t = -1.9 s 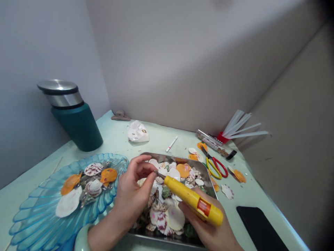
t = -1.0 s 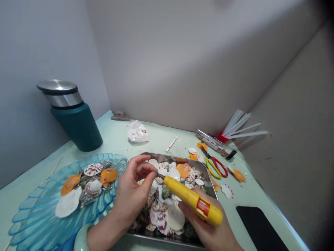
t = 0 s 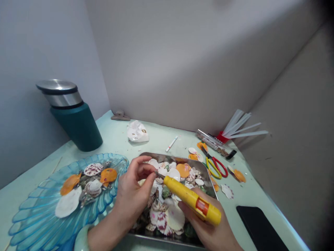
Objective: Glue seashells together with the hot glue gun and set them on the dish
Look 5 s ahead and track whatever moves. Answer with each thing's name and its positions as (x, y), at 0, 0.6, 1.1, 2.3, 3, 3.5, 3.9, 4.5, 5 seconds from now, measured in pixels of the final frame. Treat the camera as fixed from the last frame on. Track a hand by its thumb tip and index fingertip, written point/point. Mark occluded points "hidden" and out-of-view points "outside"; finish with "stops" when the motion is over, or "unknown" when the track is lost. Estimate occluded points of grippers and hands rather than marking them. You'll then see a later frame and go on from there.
yellow hot glue gun: (190, 199) (189, 199) (189, 199) (197, 193) (199, 184) (178, 188) (174, 192) (170, 196) (170, 196)
small brownish shell: (156, 172) (155, 171) (155, 172) (153, 170) (148, 169) (149, 171) (149, 171) (157, 175) (157, 178)
green spiral shell: (166, 192) (166, 192) (166, 192) (166, 192) (166, 192) (166, 192) (160, 193) (169, 170) (164, 173)
left hand: (154, 172)/(150, 160) (154, 172)/(149, 159) (154, 172)/(149, 159) (153, 167)/(145, 157) (151, 166)/(142, 156) (152, 168)/(143, 158) (152, 168)/(143, 158) (155, 172)/(149, 162) (156, 175)/(152, 164)
right hand: (182, 204)/(191, 213) (182, 204)/(191, 214) (182, 205)/(191, 213) (184, 200)/(183, 198) (192, 192)/(192, 186) (185, 200)/(186, 187) (163, 193)/(163, 189) (173, 171)/(171, 169) (168, 174)/(169, 171)

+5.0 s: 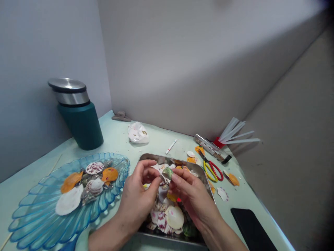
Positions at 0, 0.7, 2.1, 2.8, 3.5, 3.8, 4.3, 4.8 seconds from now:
small brownish shell: (160, 178) (160, 180) (167, 182) (170, 186) (170, 186) (169, 187) (166, 183) (165, 184)
left hand: (159, 175)/(155, 165) (159, 179)/(155, 166) (164, 177)/(158, 159) (165, 185)/(164, 162) (165, 185)/(164, 162) (164, 186)/(165, 163) (167, 177)/(160, 159) (167, 178)/(161, 158)
right hand: (172, 174)/(171, 171) (166, 181)/(169, 176) (172, 177)/(170, 174) (178, 179)/(171, 181) (178, 181)/(171, 185) (177, 182)/(171, 185) (174, 183)/(171, 169) (172, 185)/(169, 174)

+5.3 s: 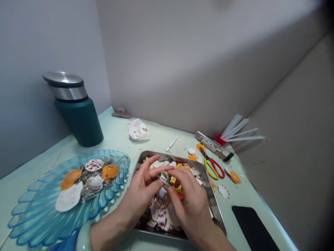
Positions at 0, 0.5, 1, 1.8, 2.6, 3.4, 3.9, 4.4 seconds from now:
green spiral shell: (165, 178) (166, 175) (165, 177) (166, 178) (162, 188) (90, 195) (94, 195) (81, 206)
left hand: (166, 178)/(161, 156) (169, 176)/(162, 158) (167, 178)/(161, 158) (169, 181)/(159, 162) (160, 197)/(151, 170) (86, 195)/(97, 171) (86, 198)/(96, 171) (74, 196)/(85, 168)
right hand: (174, 185)/(168, 174) (173, 183)/(168, 169) (172, 185)/(166, 172) (168, 184)/(166, 173) (169, 193)/(170, 174) (188, 198)/(188, 191) (185, 201)/(187, 193) (185, 201)/(186, 193)

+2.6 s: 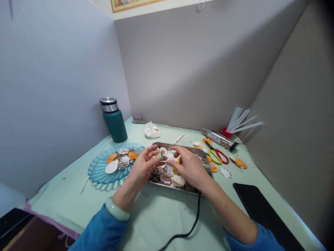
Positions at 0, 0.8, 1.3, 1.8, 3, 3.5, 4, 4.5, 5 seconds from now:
yellow hot glue gun: (177, 163) (177, 163) (182, 164) (182, 164) (193, 151) (203, 152) stops
green spiral shell: (163, 153) (124, 160) (126, 163) (120, 166) (122, 166) stops
left hand: (161, 156)/(157, 146) (122, 161)/(127, 150) (122, 165)/(126, 152) (116, 161)/(120, 148) (123, 166)/(127, 152) (158, 165)/(165, 161) (164, 166)/(170, 161) (163, 164)/(169, 158) (168, 173)/(175, 167)
right hand: (170, 160)/(170, 150) (185, 167)/(187, 164) (185, 171)/(188, 167) (185, 171)/(187, 168) (196, 156)/(196, 156) (198, 156)/(196, 156) (200, 155)/(196, 156) (198, 156)/(195, 155) (196, 156)/(195, 155)

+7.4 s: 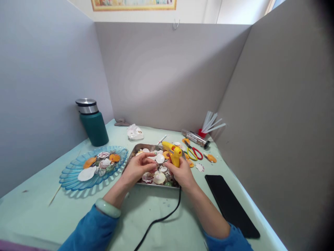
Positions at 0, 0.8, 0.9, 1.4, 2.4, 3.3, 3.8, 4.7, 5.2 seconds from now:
yellow hot glue gun: (174, 152) (183, 148) (185, 148) (189, 148) (190, 148) (180, 148) (176, 150) (177, 149) (172, 156)
small orange scallop shell: hidden hidden hidden hidden (165, 157) (165, 155) (163, 155) (164, 155) (146, 151)
left hand: (159, 164)/(156, 157) (157, 159)/(165, 150) (158, 160)/(167, 150) (153, 157)/(161, 148) (161, 162)/(167, 158) (167, 162)/(162, 155) (165, 162)/(160, 155) (162, 162)/(157, 150) (151, 152)/(144, 144)
right hand: (164, 162)/(166, 156) (174, 155)/(176, 151) (175, 154)/(177, 151) (179, 153)/(180, 150) (180, 153)/(181, 149) (171, 155)/(172, 152) (166, 159)/(169, 154) (167, 158)/(168, 155) (167, 164)/(166, 161)

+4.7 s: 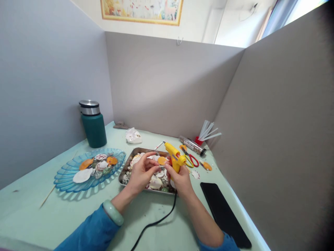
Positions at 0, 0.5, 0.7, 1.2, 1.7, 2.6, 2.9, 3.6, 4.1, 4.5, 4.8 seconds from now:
yellow hot glue gun: (175, 155) (170, 162) (167, 165) (164, 166) (165, 166) (163, 170) (162, 171) (161, 173) stops
small orange scallop shell: (162, 160) (145, 155) stops
left hand: (160, 167)/(156, 155) (150, 157)/(143, 148) (147, 155)/(140, 147) (146, 156)/(140, 147) (145, 155)/(139, 147) (146, 156)/(141, 147) stops
right hand: (165, 163)/(167, 160) (165, 170)/(164, 166) (164, 173)/(163, 171) (164, 174)/(164, 175) (167, 175)/(163, 173) (165, 176)/(160, 173) (166, 177)/(160, 172) (169, 179)/(161, 171) stops

